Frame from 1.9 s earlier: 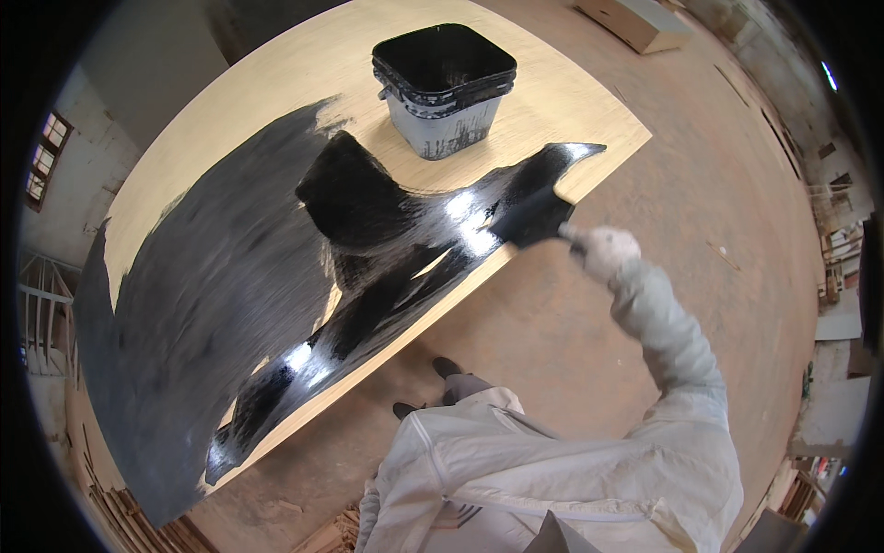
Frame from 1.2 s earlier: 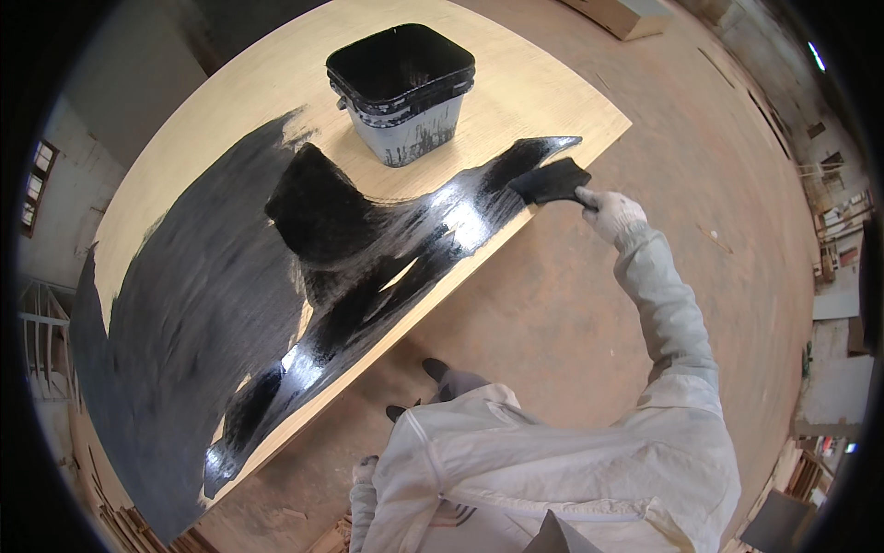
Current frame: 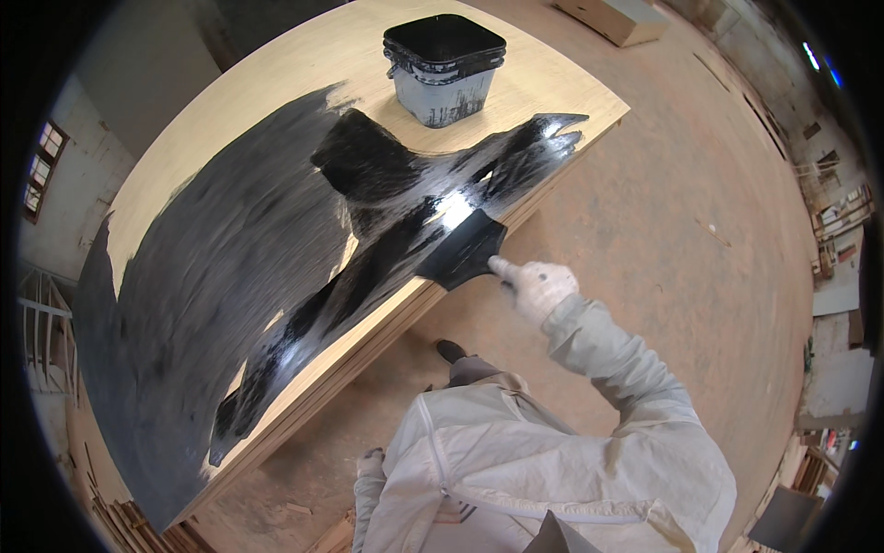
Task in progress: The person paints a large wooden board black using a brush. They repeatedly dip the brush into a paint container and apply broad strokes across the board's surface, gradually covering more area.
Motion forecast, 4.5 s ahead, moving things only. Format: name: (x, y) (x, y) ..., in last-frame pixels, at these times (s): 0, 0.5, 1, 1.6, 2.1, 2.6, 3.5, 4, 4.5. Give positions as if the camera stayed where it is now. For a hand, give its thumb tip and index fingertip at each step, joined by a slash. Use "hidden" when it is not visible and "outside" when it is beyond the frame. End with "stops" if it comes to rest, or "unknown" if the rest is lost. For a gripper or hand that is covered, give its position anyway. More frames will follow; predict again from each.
wide black paint brush: (464, 252) (463, 223) (448, 182) (338, 218) (308, 232) (367, 285) (311, 382) (355, 360) (248, 442)
left hand: (378, 447)/(379, 446) (377, 450)/(378, 448) (386, 453)/(389, 453) (404, 466)/(406, 466) (418, 470)/(420, 468) (423, 454)/(425, 453) (387, 481)/(389, 480) (365, 481)/(366, 479) (360, 482)/(363, 479)
right hand: (513, 281)/(503, 264) (508, 233)/(502, 223) (472, 203)/(465, 184) (384, 223)/(374, 206) (358, 209)/(337, 202) (420, 268)/(396, 259) (363, 420)/(344, 385) (387, 405)/(383, 369) (283, 469)/(270, 441)

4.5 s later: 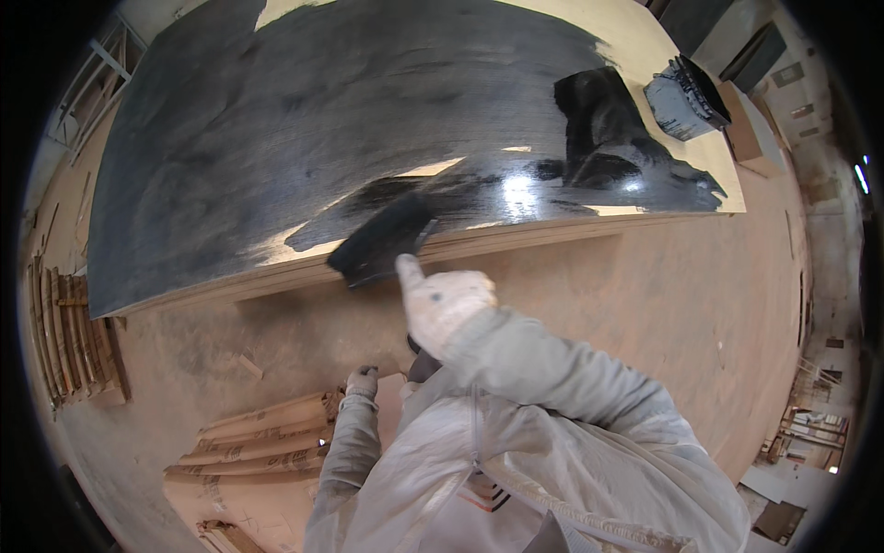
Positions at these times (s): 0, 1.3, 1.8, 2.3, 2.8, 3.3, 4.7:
wide black paint brush: (385, 242) (604, 185) (420, 175) (491, 144) (318, 204) (328, 198) (420, 209)
left hand: (374, 369)/(375, 368) (451, 381)/(448, 382) (468, 402)/(467, 402) (450, 403)/(451, 402) (456, 407)/(457, 406) (469, 405)/(470, 404) (468, 413)/(467, 410)
right hand: (418, 295)/(415, 256) (651, 188)/(630, 178) (458, 120)/(427, 139) (523, 112)/(503, 111) (325, 135)/(306, 165) (320, 136)/(308, 163) (422, 126)/(412, 172)

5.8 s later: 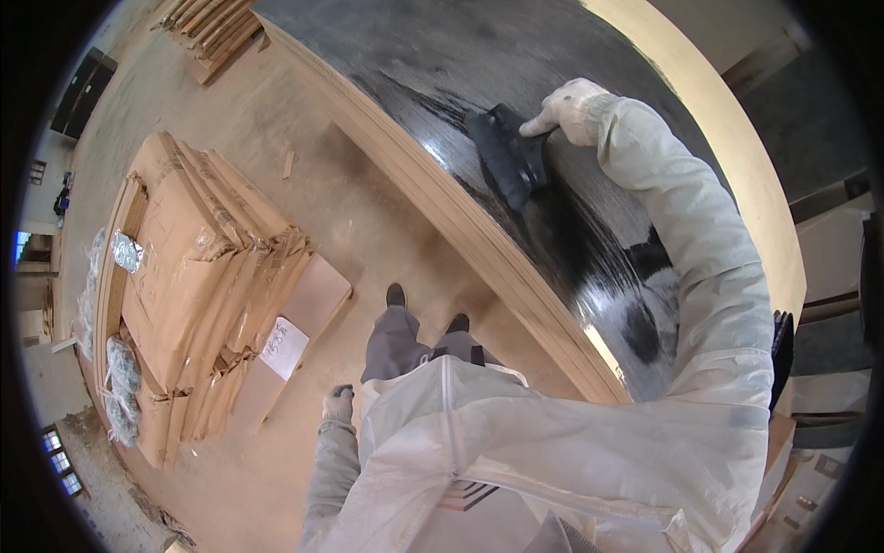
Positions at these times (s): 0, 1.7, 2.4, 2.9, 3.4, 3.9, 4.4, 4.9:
wide black paint brush: (508, 153) (640, 365) (671, 438) (686, 461) (690, 460) (692, 451) (687, 449) (691, 466)
left hand: (349, 389)/(351, 385) (432, 463)/(432, 459) (461, 494)/(461, 491) (483, 501)/(482, 497) (514, 526)/(513, 523) (564, 535)/(565, 532) (567, 543)/(566, 540) (583, 542)/(580, 540)
right hand: (539, 144)/(538, 127) (687, 347)/(659, 350) (701, 427)/(685, 427) (716, 454)/(699, 456) (717, 452)/(705, 450) (713, 443)/(707, 437) (700, 449)/(704, 428) (709, 459)/(705, 449)

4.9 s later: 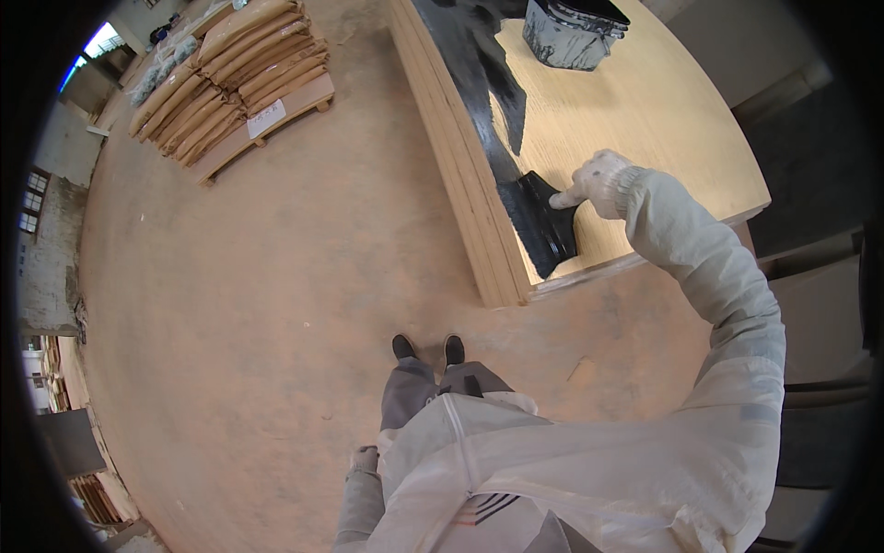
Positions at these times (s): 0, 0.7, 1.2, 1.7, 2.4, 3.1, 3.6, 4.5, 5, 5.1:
wide black paint brush: (540, 220) (539, 223) (534, 205) (538, 224) (506, 151) (505, 131) (536, 169) (752, 164) (753, 140) (760, 142)
square bucket of black paint: (573, 30) (573, 30) (573, 30) (573, 30) (573, 30) (573, 30) (573, 30) (549, 18) (640, 39) (667, 53)
left hand: (374, 444)/(375, 443) (366, 430)/(368, 429) (385, 453)/(386, 451) (435, 472)/(437, 472) (447, 434)/(447, 431) (538, 435)/(536, 434) (448, 348)/(443, 339) (526, 5)/(529, 9) (629, 29)/(620, 35) (657, 41)/(644, 45)
right hand: (572, 203)/(564, 191) (575, 202)/(560, 195) (590, 196)/(561, 190) (584, 210)/(563, 202) (538, 133)/(520, 122) (530, 116)/(519, 114) (574, 167)/(545, 159) (754, 200)/(752, 181) (762, 175)/(756, 159) (766, 175)/(761, 160)

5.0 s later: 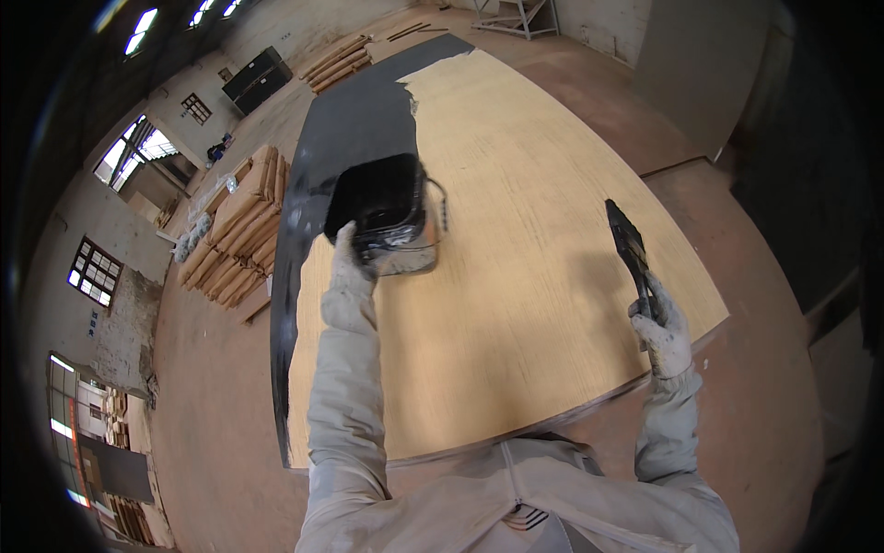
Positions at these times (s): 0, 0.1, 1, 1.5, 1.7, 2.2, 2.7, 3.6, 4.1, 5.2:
wide black paint brush: (630, 249) (646, 244) (739, 201) (668, 188) (669, 183) (670, 171) (556, 112) (333, 409) (364, 225) (406, 273)
square bucket of black paint: (384, 216) (431, 203) (655, 210) (641, 214) stops
left hand: (359, 219)/(372, 221) (395, 208)/(409, 208) (631, 196)/(634, 201) (616, 255)/(608, 259) (530, 326)/(529, 316) (393, 429)/(382, 422) (404, 428)/(392, 418) stops
right hand: (640, 320)/(653, 277) (650, 316)/(664, 273) (753, 260)/(761, 227) (702, 203)/(695, 195) (681, 199)/(674, 194) (699, 175)/(683, 164) (602, 96)/(582, 82) (360, 393)/(347, 387) (379, 220)/(384, 214) (426, 281)/(423, 264)

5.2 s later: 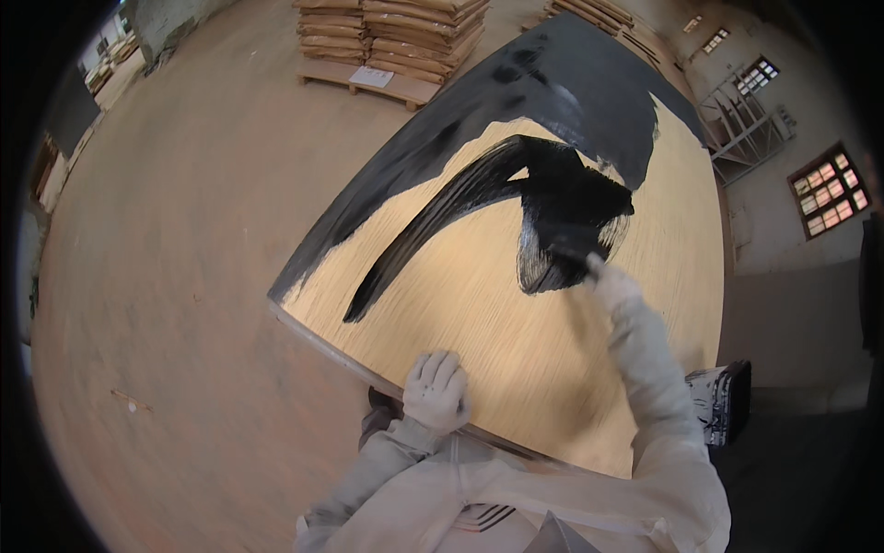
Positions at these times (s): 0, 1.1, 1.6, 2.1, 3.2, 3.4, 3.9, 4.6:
wide black paint brush: (569, 243) (349, 292) (341, 290) (425, 281) (598, 175) (613, 178) (552, 142) (517, 128)
left hand: (458, 387)/(460, 373) (468, 390)/(470, 376) (470, 391)/(471, 375) (470, 391)/(473, 377) (458, 403)/(467, 390) (462, 402)/(467, 388) stops
right hand: (583, 272)/(586, 254) (399, 281)/(402, 280) (389, 295)/(383, 281) (476, 292)/(463, 276) (619, 196)/(615, 188) (629, 198)/(626, 191) (576, 160)/(572, 156) (544, 149)/(532, 135)

